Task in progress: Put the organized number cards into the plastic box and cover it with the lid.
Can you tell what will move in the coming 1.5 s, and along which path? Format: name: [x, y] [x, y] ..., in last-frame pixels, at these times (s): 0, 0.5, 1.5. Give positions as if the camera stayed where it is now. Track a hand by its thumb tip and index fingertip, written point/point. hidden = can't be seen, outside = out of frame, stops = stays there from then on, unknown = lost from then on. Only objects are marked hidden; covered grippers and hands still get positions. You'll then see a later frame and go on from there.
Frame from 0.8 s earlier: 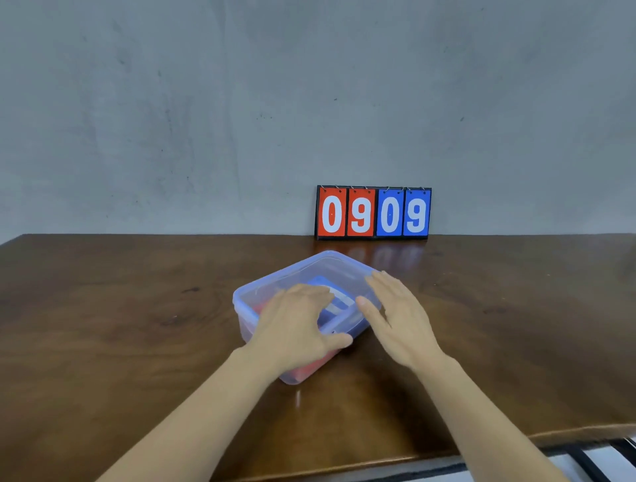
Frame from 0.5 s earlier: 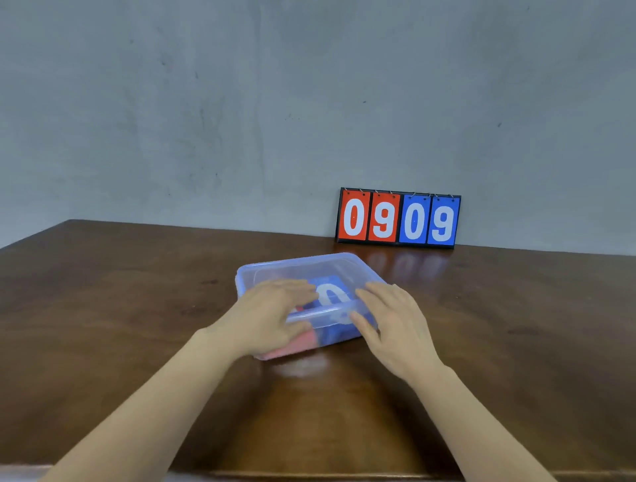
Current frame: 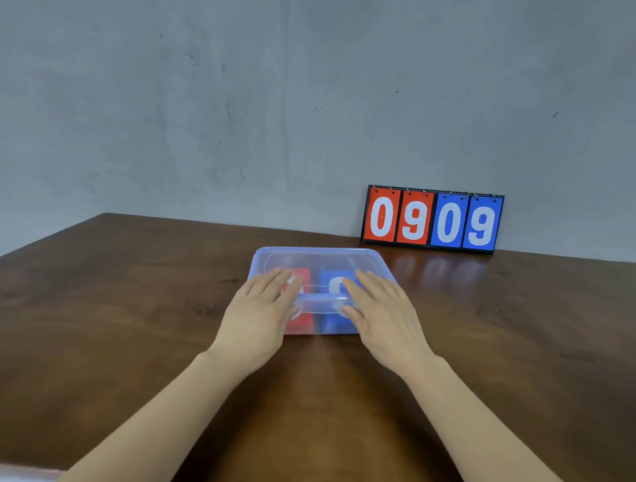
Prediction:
clear lidded plastic box with number cards: [320, 289] [311, 244] [307, 225]
left hand: [290, 305]/[289, 290] [287, 251]/[288, 244] [286, 225]/[285, 227]
right hand: [349, 311]/[351, 291] [331, 248]/[328, 234] [329, 232]/[327, 216]

